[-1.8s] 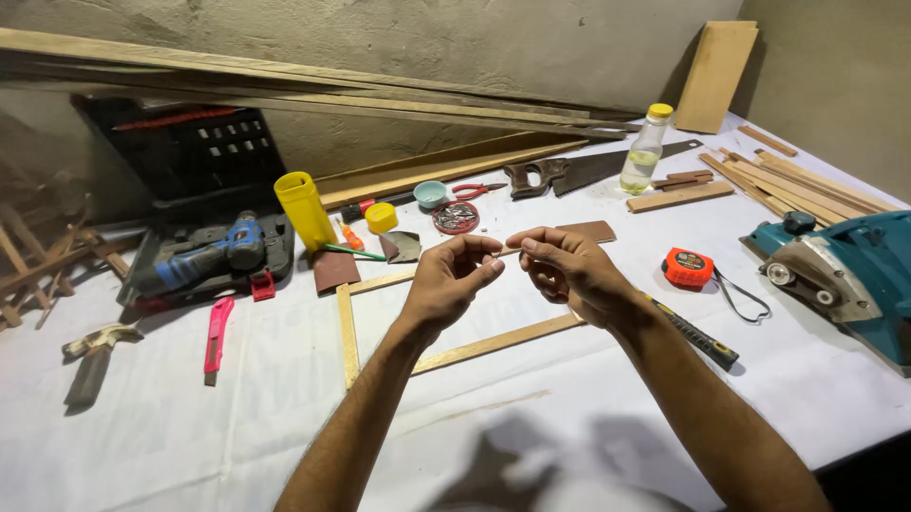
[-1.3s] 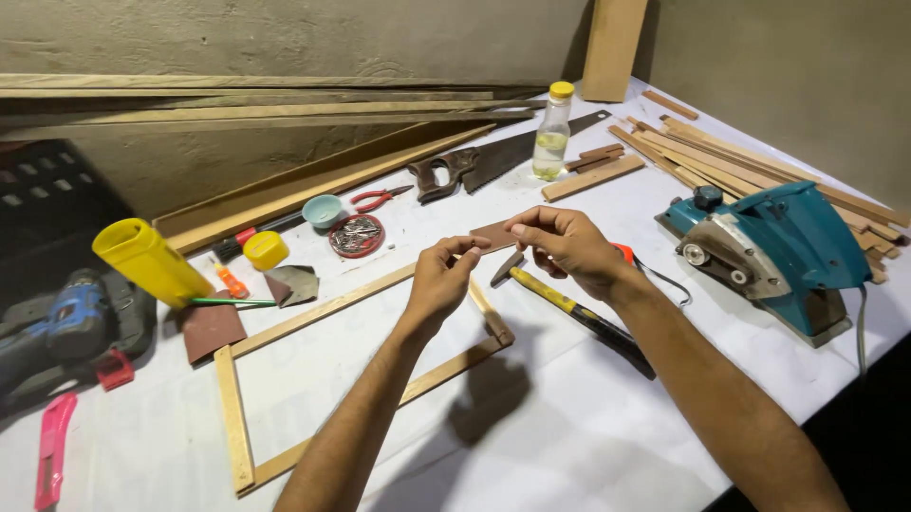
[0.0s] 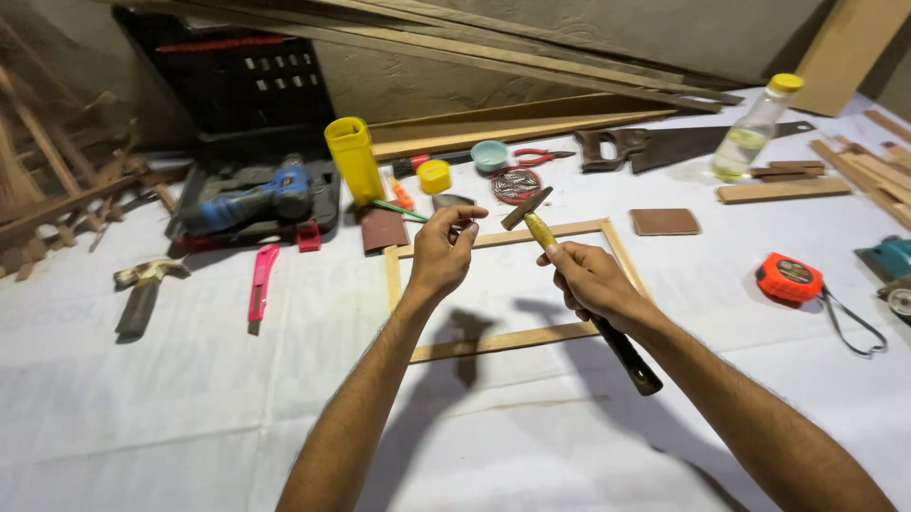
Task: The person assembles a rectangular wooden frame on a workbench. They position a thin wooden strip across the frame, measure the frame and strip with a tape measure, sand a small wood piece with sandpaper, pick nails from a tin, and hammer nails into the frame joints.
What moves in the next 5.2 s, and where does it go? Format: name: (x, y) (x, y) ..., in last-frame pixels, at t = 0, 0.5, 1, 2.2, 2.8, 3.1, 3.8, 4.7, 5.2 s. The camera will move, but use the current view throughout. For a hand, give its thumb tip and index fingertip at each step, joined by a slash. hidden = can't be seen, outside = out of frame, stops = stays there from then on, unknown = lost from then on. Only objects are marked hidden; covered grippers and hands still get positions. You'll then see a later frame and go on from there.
hammer with yellow and black handle: (585, 296) (461, 283) (453, 273) (446, 276) (440, 277) (442, 277) (430, 269) (415, 280) (451, 265)
small metal nail: (475, 223) (362, 244) (372, 250) (374, 251) (373, 252) (375, 252) (367, 253) stops
left hand: (476, 227)/(484, 215) (362, 246)/(360, 243) (373, 251)/(373, 252) (376, 254)/(374, 256) (373, 254)/(371, 252) (373, 254)/(372, 253) (368, 255)/(368, 252) (366, 258)/(366, 255) (378, 261)/(366, 253)
right hand: (552, 250)/(542, 269) (438, 258)/(441, 276) (434, 256)/(438, 276) (421, 263)/(432, 277) (416, 266)/(427, 274) (415, 266)/(427, 277) (410, 258)/(406, 240) (406, 272)/(387, 243) (430, 249)/(440, 245)

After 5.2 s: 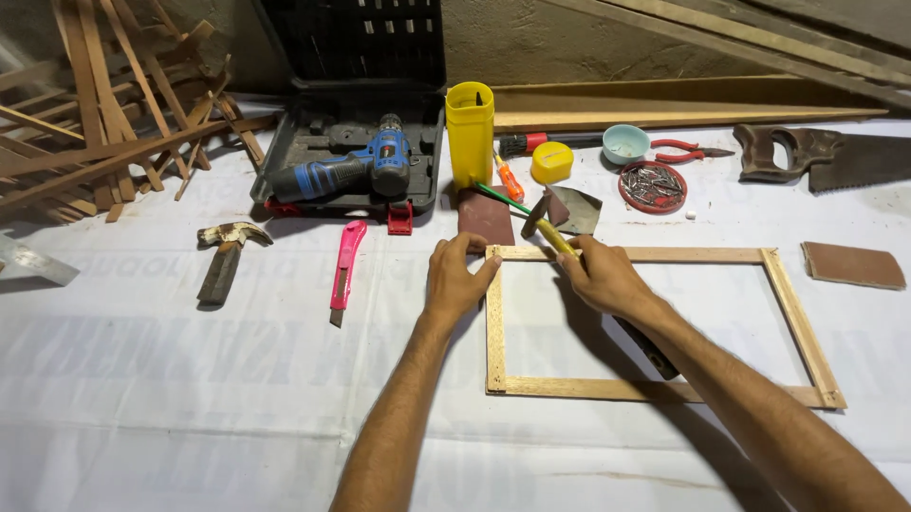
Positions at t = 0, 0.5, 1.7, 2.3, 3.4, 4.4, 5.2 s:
hammer with yellow and black handle: (601, 290) (599, 296) (599, 295) (599, 292) (575, 309) (758, 352) outside
left hand: (497, 260)/(483, 247) (495, 264)/(475, 251) (491, 266)/(474, 254) (492, 267)/(474, 254) (497, 266)/(477, 257) (550, 245)/(534, 233) (837, 386)/(843, 375)
right hand: (562, 257)/(569, 251) (563, 259)/(569, 267) (560, 256)/(563, 264) (564, 256)/(564, 263) (540, 285)/(521, 250) (705, 301)/(712, 266) (907, 449)/outside

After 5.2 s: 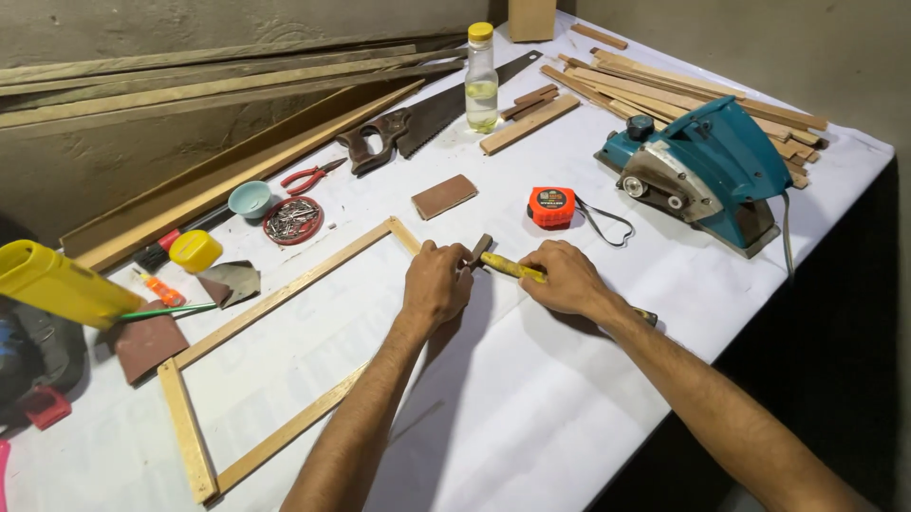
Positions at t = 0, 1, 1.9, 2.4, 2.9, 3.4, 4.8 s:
orange tape measure: (551, 208) (443, 222) (231, 342) (355, 227) (399, 204) (405, 202) (491, 287)
left hand: (467, 274)/(467, 262) (402, 245)/(392, 229) (198, 382)/(196, 376) (186, 351)/(177, 356) (178, 357)/(170, 356) (155, 352)/(150, 353) (254, 487)/(241, 485)
right hand: (524, 281)/(524, 267) (444, 247)/(434, 216) (247, 360)/(234, 340) (362, 241)/(349, 230) (400, 224)/(388, 208) (403, 219)/(394, 206) (482, 300)/(471, 292)

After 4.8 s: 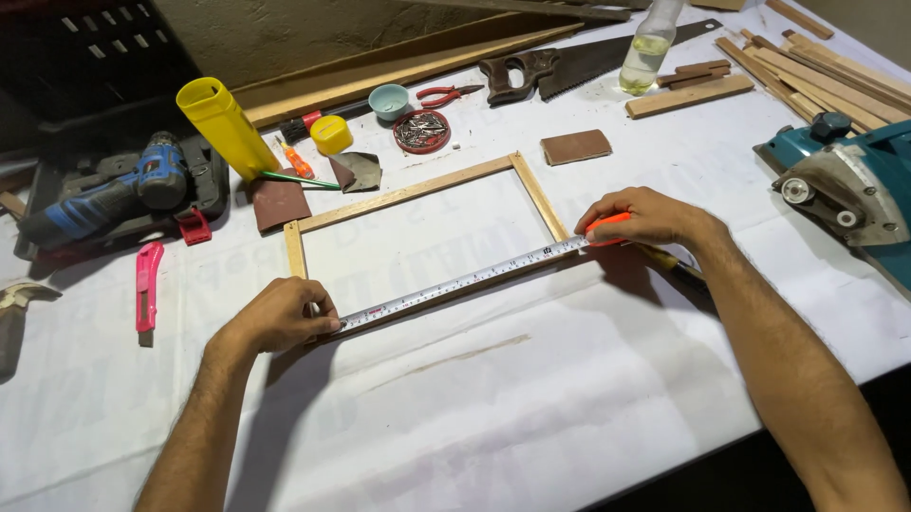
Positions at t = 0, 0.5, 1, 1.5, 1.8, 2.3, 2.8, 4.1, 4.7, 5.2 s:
orange tape measure: (609, 228) (597, 225) (591, 212) (650, 207) (677, 212) stops
rectangular wooden frame: (430, 245) (430, 245) (430, 245) (430, 245) (430, 245) (437, 238) (439, 234) (446, 222) stops
left hand: (339, 324)/(327, 320) (352, 299)/(346, 299) (577, 205)/(563, 196) (604, 208)/(589, 202) (551, 193)/(540, 187) (335, 264)/(297, 244) (329, 269)/(305, 269) (336, 331)/(322, 293) stops
right hand: (591, 241)/(581, 233) (579, 236)/(567, 229) (576, 231)/(590, 203) (629, 217)/(653, 177) (580, 198)/(595, 171) (538, 222)/(556, 191) (548, 211)/(557, 186) (359, 317)/(345, 303) stops

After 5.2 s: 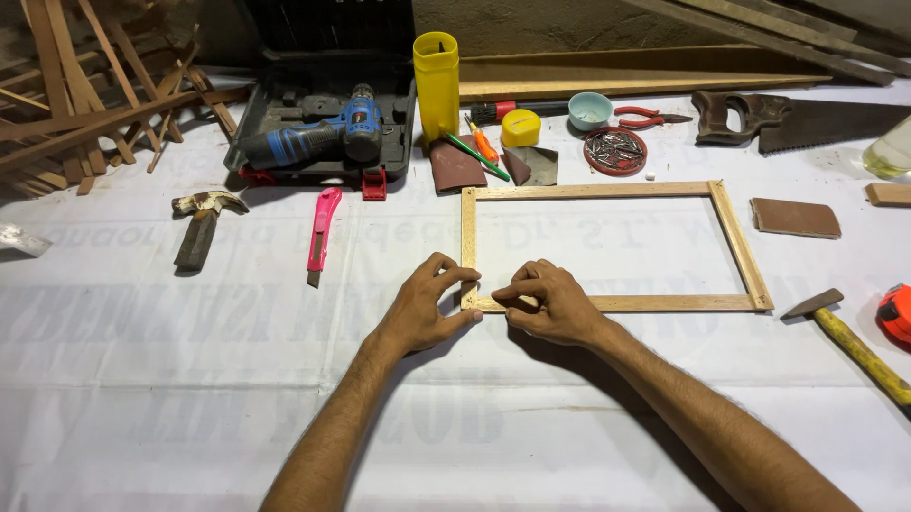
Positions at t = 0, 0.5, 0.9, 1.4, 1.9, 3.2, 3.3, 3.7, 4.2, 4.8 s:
rectangular wooden frame: (609, 246) (600, 249) (578, 245) stops
left hand: (482, 319)/(476, 281) (475, 329)/(472, 289) (518, 296)/(507, 237) (735, 291)/(739, 239) (657, 193)/(654, 155) (583, 146)/(585, 141) (588, 144)/(588, 137) (592, 127)/(586, 126) (591, 136)/(583, 129) (579, 135)/(580, 126)
right hand: (510, 314)/(497, 300) (509, 322)/(500, 305) (619, 318)/(605, 292) (831, 359)/(825, 326) (735, 226)/(728, 211) (627, 144)/(625, 146) (627, 142)/(624, 145) (619, 146)/(616, 143) (617, 132)/(612, 124) (599, 154)/(593, 148)

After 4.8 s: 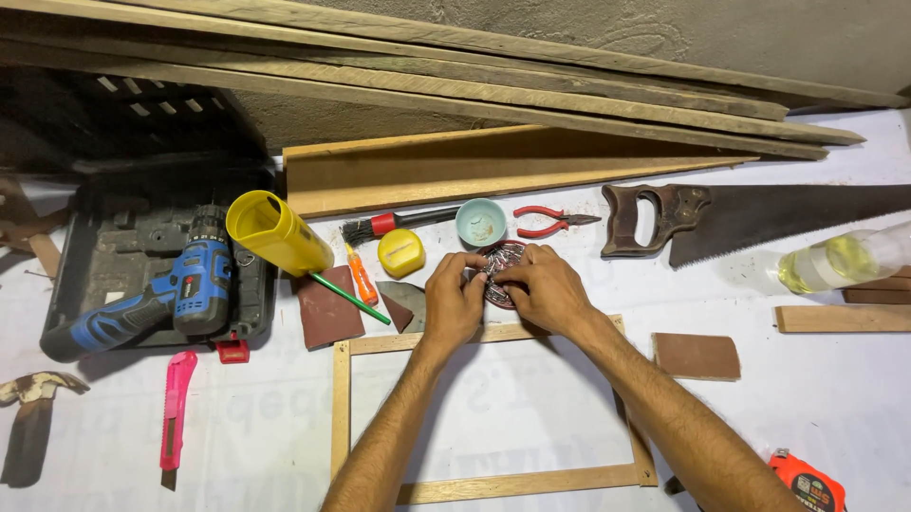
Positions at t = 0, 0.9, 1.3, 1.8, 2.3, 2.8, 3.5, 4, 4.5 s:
hammer with yellow and black handle: (676, 486) (676, 486) (676, 486) (676, 486) (676, 486) outside outside (508, 503) (469, 466)
small metal nail: hidden (513, 278) (512, 335) outside outside (769, 470) (597, 507) outside outside
left hand: (482, 274)/(482, 262) (498, 287)/(499, 272) (508, 347)/(506, 343) outside outside (767, 479)/(762, 461) outside/(595, 504) outside outside
right hand: (510, 288)/(504, 278) (526, 278)/(525, 281) (523, 344)/(515, 348) (513, 510)/(485, 500) outside outside outside outside outside/(401, 496)

